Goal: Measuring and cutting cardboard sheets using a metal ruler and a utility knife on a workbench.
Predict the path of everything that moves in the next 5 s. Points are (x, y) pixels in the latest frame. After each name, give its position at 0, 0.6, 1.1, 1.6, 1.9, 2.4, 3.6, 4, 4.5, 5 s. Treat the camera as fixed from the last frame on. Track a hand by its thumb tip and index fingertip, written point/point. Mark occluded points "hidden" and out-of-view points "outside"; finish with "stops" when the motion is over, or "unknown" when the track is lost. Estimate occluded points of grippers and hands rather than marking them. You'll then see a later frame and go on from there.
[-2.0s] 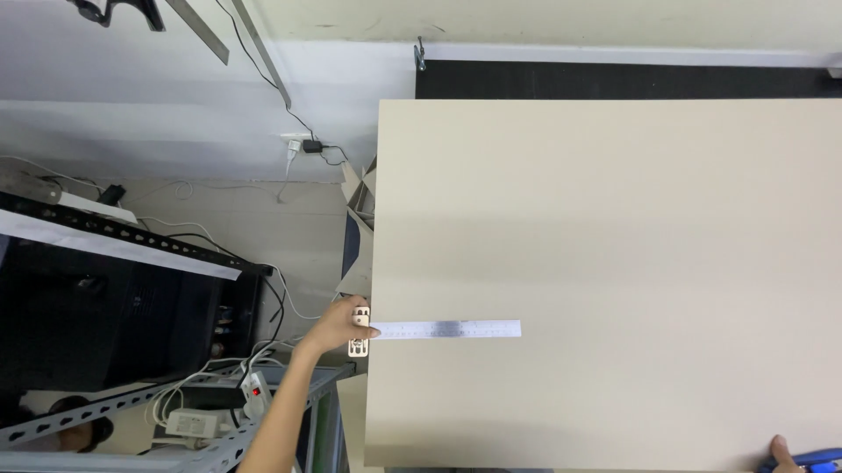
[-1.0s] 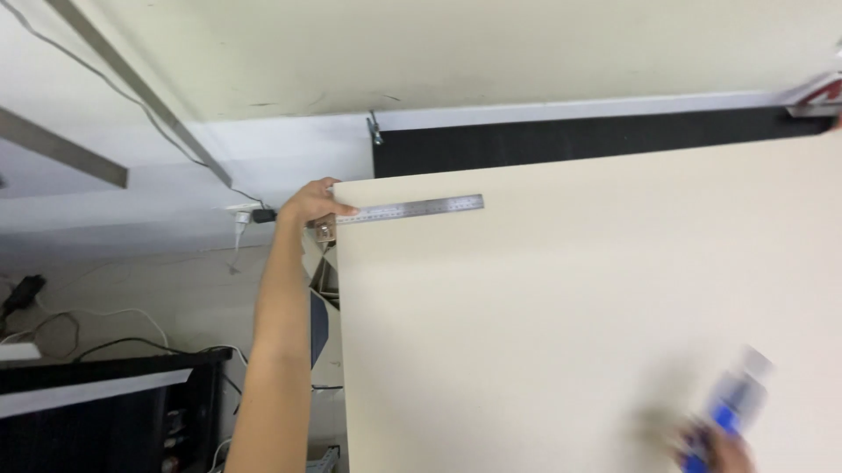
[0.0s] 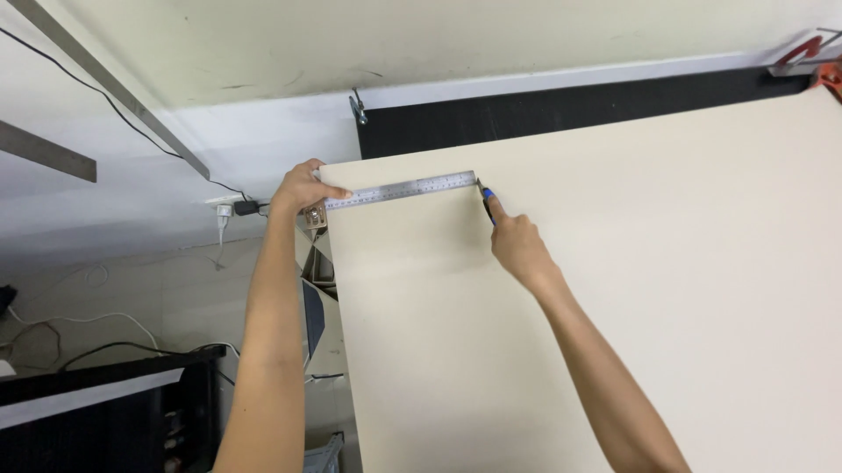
short steel ruler with wooden stop: (392, 192) (424, 369) (443, 472) (403, 288) (406, 289) (406, 292) (434, 433) (440, 455) (440, 451) outside
blue utility knife: (491, 205) (651, 447) (648, 443) (643, 446) (576, 391) (531, 343) (744, 420) outside outside outside
large beige cardboard sheet: (612, 296) (612, 296) (612, 296) (612, 296) (612, 296) (612, 296) (606, 271) (595, 275) stops
left hand: (348, 198)/(331, 176) (390, 407)/(334, 345) outside (373, 326)/(318, 283) (384, 326)/(342, 284) (369, 320)/(328, 291) outside/(358, 452) outside outside outside
right hand: (499, 230)/(493, 201) (647, 462)/(654, 437) (650, 469)/(658, 446) (643, 471)/(651, 446) (580, 428)/(588, 386) (544, 375)/(533, 334) (707, 411)/(738, 418) outside outside outside

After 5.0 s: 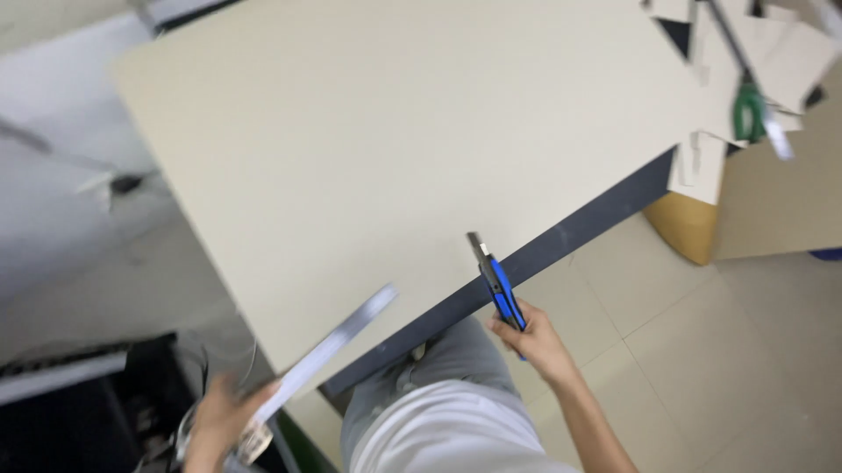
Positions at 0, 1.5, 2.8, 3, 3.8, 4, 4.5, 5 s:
short steel ruler with wooden stop: (320, 357) (686, 93) hidden hidden hidden hidden hidden hidden
blue utility knife: (497, 289) (795, 116) (373, 172) (353, 154) (345, 142) (346, 144) (351, 152) (351, 155)
long steel ruler: (743, 63) (758, 44) (267, 131) (267, 131) (277, 117) (295, 110) (300, 102) (300, 103)
left hand: (274, 383)/(238, 373) (282, 307)/(267, 323) (282, 262)/(246, 243) (277, 163)/(251, 137) (302, 146)/(255, 86) (323, 143)/(270, 79) (327, 139)/(275, 72) (325, 140)/(293, 74)
right hand: (486, 323)/(495, 317) (770, 140)/(794, 136) (374, 196)/(380, 195) (365, 176)/(360, 148) (362, 171)/(350, 142) (369, 175)/(351, 143) (371, 183)/(351, 149) (374, 188)/(351, 153)

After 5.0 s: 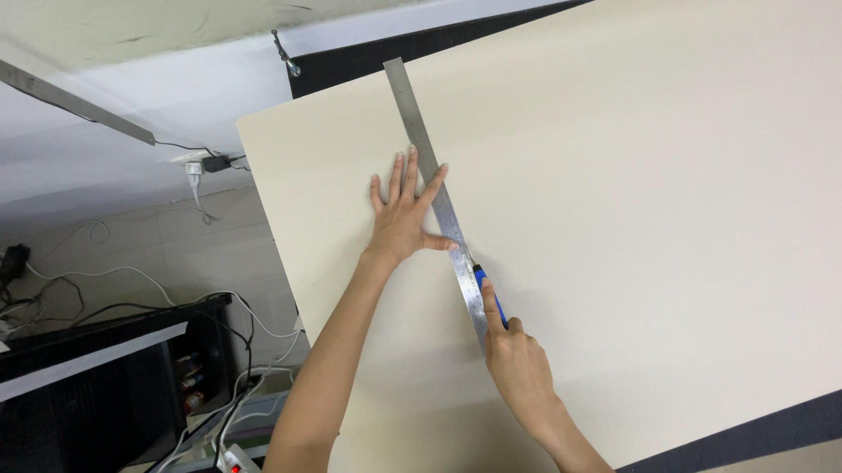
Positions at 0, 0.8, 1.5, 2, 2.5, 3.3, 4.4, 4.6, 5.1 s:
blue utility knife: (484, 285) (484, 287) (485, 283) (484, 281) (484, 280) (470, 163) (489, 245) (424, 86) (416, 110)
left hand: (457, 251)/(444, 167) (456, 251)/(442, 165) (457, 249)/(430, 159) (457, 250)/(417, 160) stops
right hand: (500, 334)/(487, 289) (497, 335)/(486, 289) (495, 331)/(488, 285) (497, 331)/(488, 284) (495, 329)/(488, 284) (472, 193)/(467, 152) (487, 267)/(470, 227) (434, 121)/(430, 85) (433, 138)/(422, 111)

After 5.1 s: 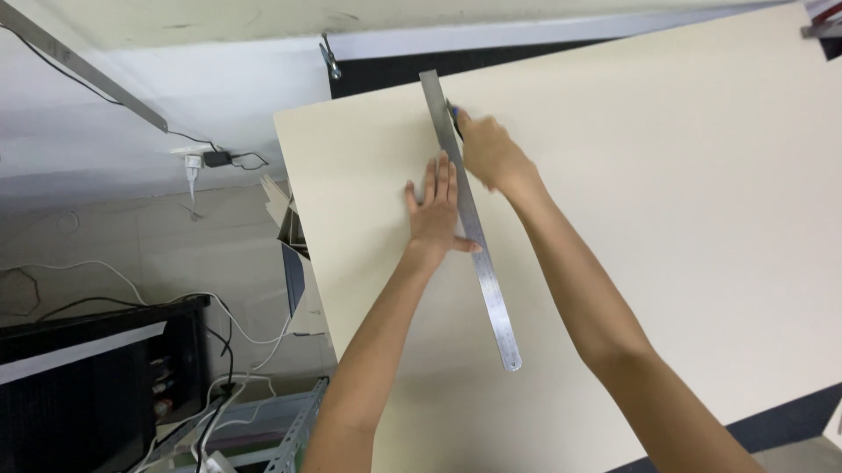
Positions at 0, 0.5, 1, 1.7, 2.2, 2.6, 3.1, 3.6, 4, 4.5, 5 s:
blue utility knife: (455, 120) (504, 167) (449, 93) (514, 165) (448, 92) (468, 160) (509, 279) (591, 436) outside outside outside
long steel ruler: (471, 222) (469, 231) (469, 220) (472, 228) (470, 228) (467, 222) (465, 220) (499, 351) (500, 370) (517, 382) (518, 381)
left hand: (474, 252)/(450, 167) (473, 256)/(448, 169) (475, 252)/(450, 166) (474, 255)/(451, 169) (475, 255)/(449, 168) (473, 251)/(448, 166) (472, 254)/(449, 170) (508, 401)/(484, 324) (512, 418)/(489, 347) (527, 442)/(509, 360) (528, 436)/(509, 357)
right hand: (470, 147)/(459, 122) (510, 190)/(502, 162) (462, 128)/(450, 97) (518, 174)/(505, 156) (458, 123)/(453, 94) (479, 188)/(469, 162) (528, 314)/(516, 282) (597, 463)/(594, 431) outside outside outside

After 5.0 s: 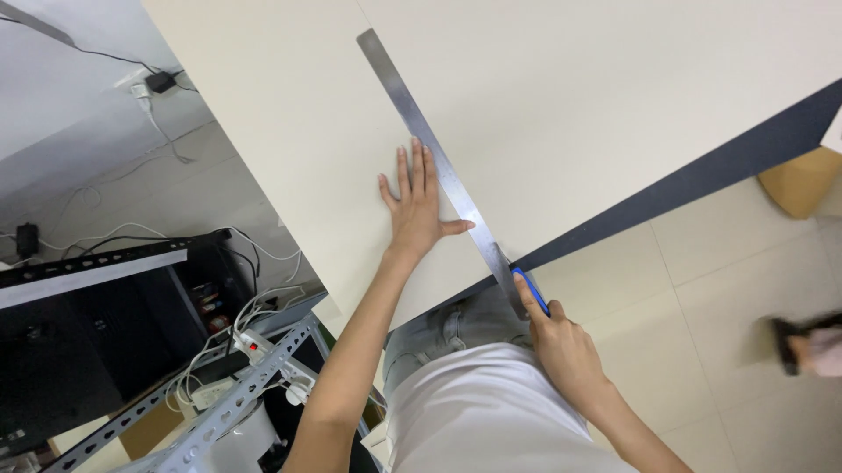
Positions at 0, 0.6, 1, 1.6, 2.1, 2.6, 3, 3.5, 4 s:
blue utility knife: (525, 284) (524, 280) (524, 278) (416, 84) (450, 160) (472, 151) (404, 84) (529, 300) (394, 60)
right hand: (539, 325)/(518, 278) (542, 326)/(519, 276) (546, 321)/(520, 273) (436, 121)/(419, 74) (481, 198)/(448, 157) (489, 190)/(473, 144) (422, 119)/(403, 80) (546, 334)/(524, 294) (413, 91)/(396, 47)

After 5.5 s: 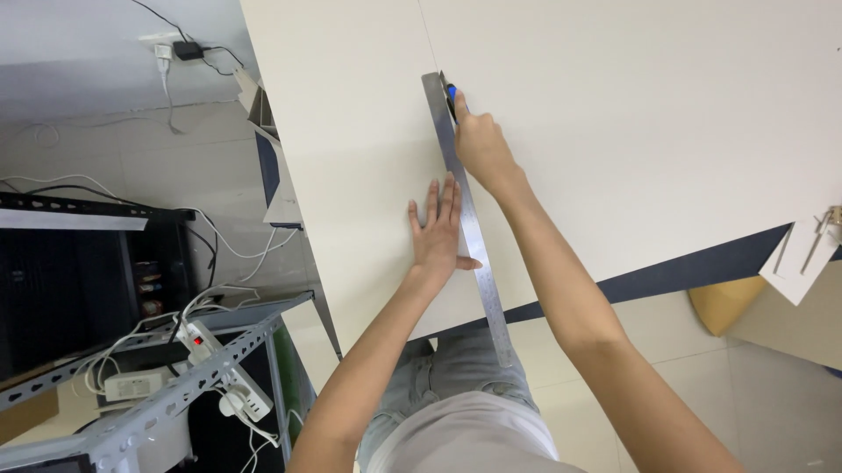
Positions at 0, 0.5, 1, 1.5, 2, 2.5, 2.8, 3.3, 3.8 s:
blue utility knife: (453, 101) (491, 243) (551, 335) (450, 88) (447, 82) (443, 91) (446, 94) (546, 304) (682, 253)
long steel ruler: (468, 221) (465, 219) (465, 220) (434, 252) (433, 247) (433, 247) (430, 244) (432, 244) (440, 246)
left hand: (476, 270)/(456, 188) (475, 269)/(455, 186) (473, 270)/(453, 188) (451, 279)/(417, 218) (440, 258)/(417, 217) stops
right hand: (460, 129)/(458, 96) (501, 278)/(491, 239) (561, 353)/(544, 323) (458, 119)/(456, 83) (456, 110)/(454, 76) (452, 121)/(449, 86) (459, 117)/(446, 90) (562, 310)/(555, 282) (654, 245)/(667, 255)

